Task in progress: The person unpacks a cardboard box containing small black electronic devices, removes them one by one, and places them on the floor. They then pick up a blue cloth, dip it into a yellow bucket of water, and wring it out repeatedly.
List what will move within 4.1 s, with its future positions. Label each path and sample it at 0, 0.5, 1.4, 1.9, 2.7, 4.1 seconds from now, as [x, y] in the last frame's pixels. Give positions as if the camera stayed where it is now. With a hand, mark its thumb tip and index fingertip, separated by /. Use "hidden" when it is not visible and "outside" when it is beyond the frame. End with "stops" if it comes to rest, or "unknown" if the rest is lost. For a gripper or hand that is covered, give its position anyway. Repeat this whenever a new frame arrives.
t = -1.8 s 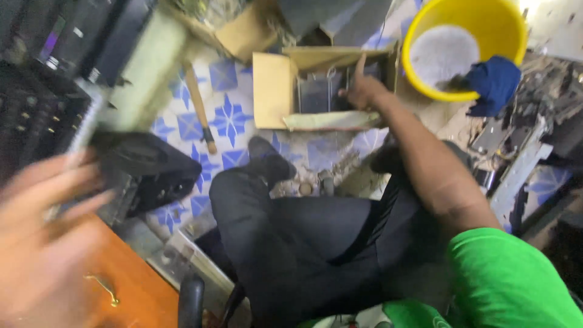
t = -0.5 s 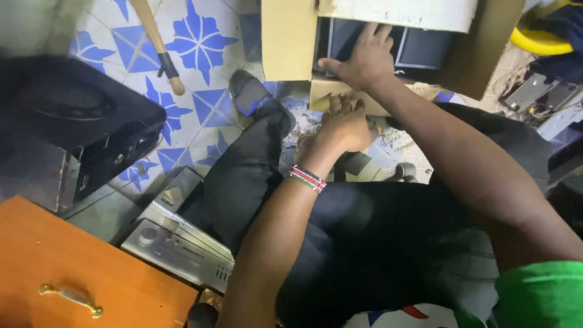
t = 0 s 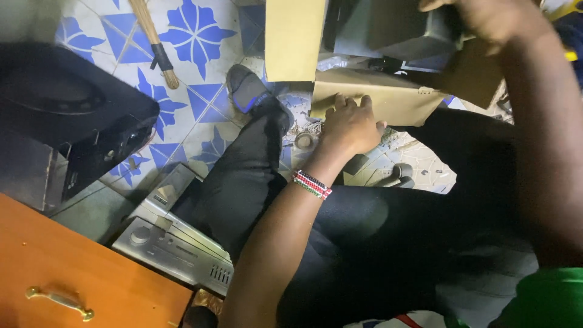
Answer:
cardboard speaker-system box: [383, 59] [376, 73] [391, 61] stops
small black speaker with wire: [396, 29] [421, 41] [391, 33] [374, 29] [307, 54] [407, 17]
left hand: [380, 122]/[363, 101] [360, 132]/[343, 92] [359, 35]/[339, 33] [312, 45]/[340, 42] [279, 36]/[384, 30] [368, 99]/outside
right hand: [445, 31]/[434, 25] [438, 26]/[430, 30] [393, 58]/[425, 7] outside outside [432, 80]/outside

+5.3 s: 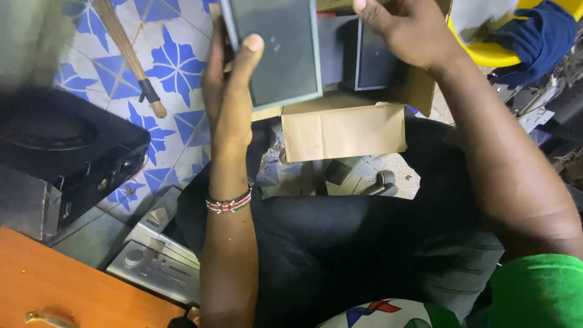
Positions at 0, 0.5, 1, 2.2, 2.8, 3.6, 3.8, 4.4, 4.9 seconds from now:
small black speaker with wire: [273, 50] [240, 43] [232, 31] [239, 40] stops
left hand: [256, 52]/[229, 12] [203, 39]/[217, 27] [209, 16]/[214, 30] [219, 24]/[226, 39] [219, 24]/[227, 40] [220, 26]/[226, 40] [219, 23]/[227, 40] [221, 24]/[227, 39] [223, 22]/[232, 41]
right hand: [363, 7]/[363, 8] [366, 57]/[352, 54] [350, 77]/[338, 59] [343, 76]/[342, 59] [344, 77]/[343, 58] [344, 76]/[346, 60] [344, 77]/[346, 63] [345, 75]/[346, 56] [343, 75]/[345, 56]

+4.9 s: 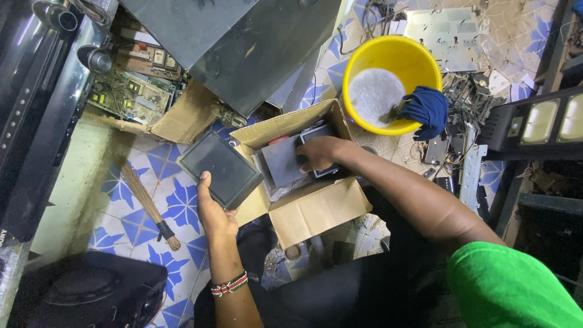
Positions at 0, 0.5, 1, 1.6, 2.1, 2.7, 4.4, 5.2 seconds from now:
small black speaker with wire: [220, 169] [220, 171] [227, 163] [187, 144] hidden hidden hidden hidden
dark gray subwoofer with red front: [283, 161] [283, 161] [283, 161] [283, 161] [283, 161] [283, 161] [283, 161] [293, 150]
left hand: [206, 165]/[214, 173] [206, 166]/[215, 174] [212, 173]/[220, 166] [222, 185]/[229, 157] [220, 170]/[231, 141] [225, 167]/[235, 150] [224, 163]/[232, 148] [221, 170]/[230, 155]
right hand: [300, 167]/[299, 154] [300, 168]/[299, 155] [266, 168]/[263, 143] [239, 190]/[222, 96] [257, 53]/outside [318, 163]/[347, 133] [367, 35]/[370, 36] unknown

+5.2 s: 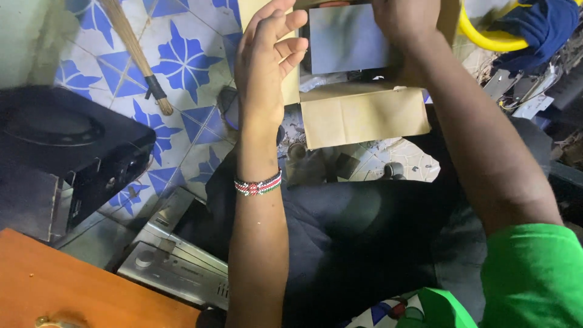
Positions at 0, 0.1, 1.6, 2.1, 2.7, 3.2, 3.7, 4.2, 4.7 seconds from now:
cardboard speaker-system box: [355, 64] [355, 64] [345, 72] [348, 62] [329, 61] [307, 58] [304, 78] stops
dark gray subwoofer with red front: [349, 43] [349, 41] hidden hidden [527, 153] [477, 107] [470, 101] stops
black power adapter with coiled cable: hidden hidden hidden [371, 86] [371, 86] [365, 82] [360, 77] [354, 72] [371, 118]
left hand: [274, 21]/[288, 2] [271, 20]/[286, 1] [282, 70]/[265, 50] [343, 123]/[336, 86] [291, 118]/[292, 109] [306, 131]/[303, 105] [328, 80]/[323, 72] [335, 78]/[337, 75] [345, 109]/[345, 98]

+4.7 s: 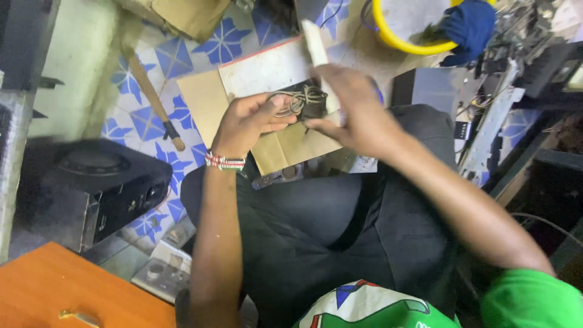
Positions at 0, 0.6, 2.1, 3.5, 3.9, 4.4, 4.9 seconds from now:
cardboard speaker-system box: [273, 100] [282, 78] outside [32, 80] outside outside [82, 84]
black power adapter with coiled cable: [305, 103] [514, 37] [514, 14] [477, 34] [487, 39] stops
left hand: [280, 98]/[288, 94] [307, 128]/[300, 93] [13, 212]/outside outside outside [34, 192]/[13, 179] [82, 201]/[84, 199]
right hand: [312, 116]/[316, 72] [549, 29]/[526, 35] [536, 1]/outside [496, 6]/[492, 8] [510, 9]/[504, 14] [517, 14]/[510, 19] [517, 13]/[512, 17]

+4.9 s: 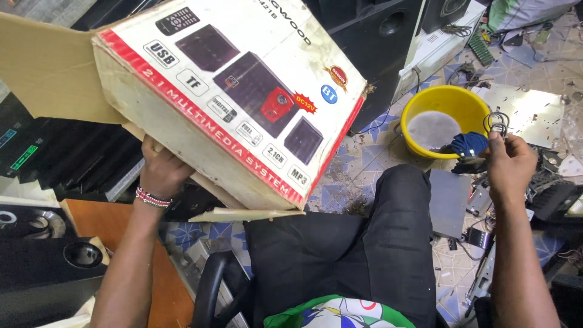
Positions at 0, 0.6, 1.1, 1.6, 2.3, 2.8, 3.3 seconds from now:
cardboard speaker-system box: [228, 105] [235, 103] [413, 86] outside outside hidden hidden
black power adapter with coiled cable: [481, 152] [489, 157] outside outside [545, 187] outside hidden
left hand: [195, 161]/[197, 160] [209, 146]/[213, 148] [340, 45]/[347, 40] [578, 119]/[570, 117] outside [377, 133]/[385, 128] [325, 167]/[326, 163]
right hand: [494, 136]/[493, 139] [506, 143]/[506, 143] outside outside outside/[568, 173] outside unknown

